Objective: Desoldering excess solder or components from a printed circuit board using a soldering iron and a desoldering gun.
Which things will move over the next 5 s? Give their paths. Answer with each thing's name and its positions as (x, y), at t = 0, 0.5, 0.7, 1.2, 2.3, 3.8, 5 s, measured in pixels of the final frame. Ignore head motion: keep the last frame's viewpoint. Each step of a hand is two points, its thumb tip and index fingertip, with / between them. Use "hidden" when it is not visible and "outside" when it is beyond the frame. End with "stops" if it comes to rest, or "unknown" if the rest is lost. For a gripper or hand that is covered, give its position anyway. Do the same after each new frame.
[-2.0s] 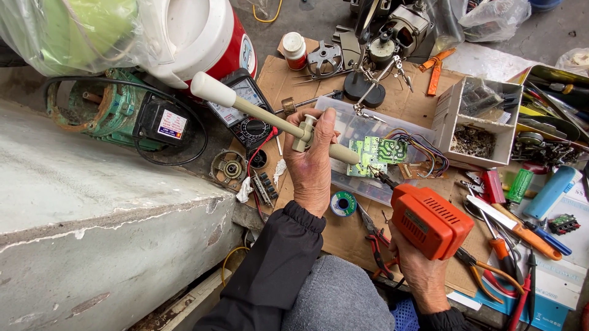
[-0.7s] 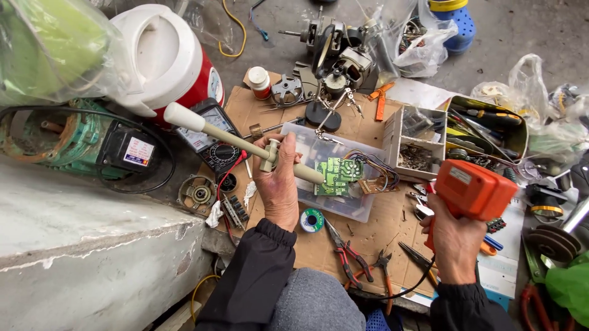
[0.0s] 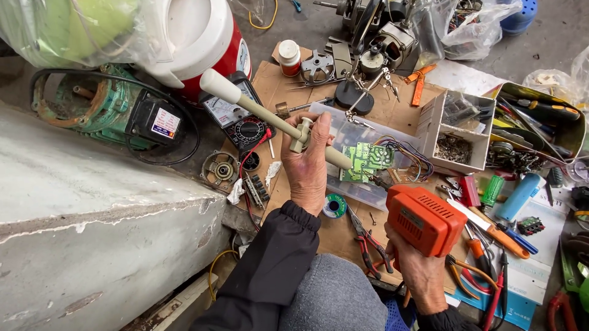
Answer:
beige desoldering pump: (281, 123) (280, 123) (280, 123) (282, 124) (296, 122) (354, 138) (403, 296)
orange soldering gun: (421, 219) (419, 218) (419, 218) (415, 221) (416, 221) (475, 253) (540, 322)
left hand: (326, 123)/(319, 122) (325, 122)/(319, 121) (326, 122)/(319, 121) (330, 117)/(322, 118) (343, 122)/(337, 123) (342, 165)/(351, 132) (413, 310)/(410, 299)
right hand: (391, 228)/(394, 223) (390, 229)/(394, 217) (389, 228)/(391, 225) (388, 229)/(390, 227) (386, 230)/(386, 229) (425, 250)/(469, 227) (483, 307)/(475, 284)

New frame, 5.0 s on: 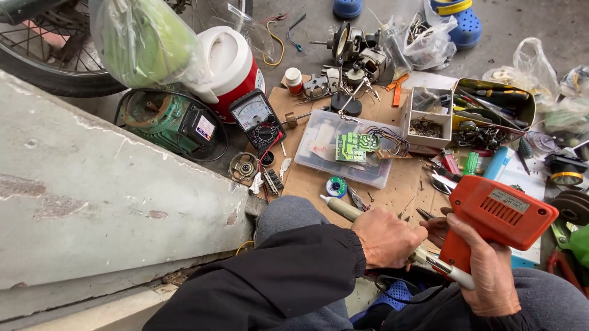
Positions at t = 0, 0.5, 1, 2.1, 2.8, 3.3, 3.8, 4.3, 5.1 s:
beige desoldering pump: (398, 237) (395, 235) (389, 234) (361, 215) (370, 245) (360, 262) (355, 253) (350, 227) (355, 230)
orange soldering gun: (492, 217) (486, 213) (477, 210) (452, 220) stops
left hand: (407, 248)/(403, 238) (407, 249)/(403, 234) (399, 243)/(407, 232) (344, 204)/(360, 197) (326, 192)/(335, 173) (309, 196)/(320, 199) (317, 194)/(329, 196) (318, 188)/(324, 188) (321, 184)/(330, 186)
right hand: (455, 222)/(451, 213) (447, 221)/(447, 208) (431, 216)/(445, 207) (435, 212)/(430, 228) (391, 299)/(396, 275) (384, 300)/(384, 283) (379, 252)/(359, 243) (355, 229)/(354, 228) (367, 217)/(359, 230)

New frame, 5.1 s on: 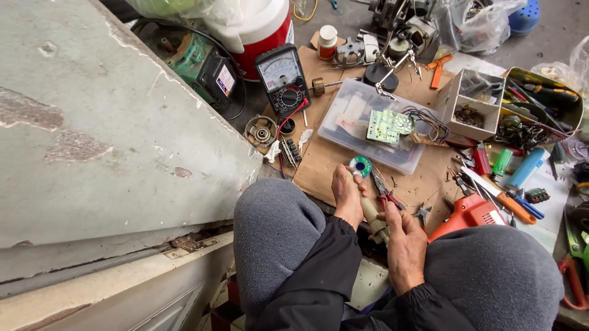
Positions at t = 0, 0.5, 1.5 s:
beige desoldering pump: (373, 219) (379, 228) (383, 231)
left hand: (340, 168)/(350, 170) (336, 173)/(348, 177) (352, 178)/(344, 163)
right hand: (392, 207)/(380, 220) (391, 227)/(389, 232) (399, 231)/(394, 231)

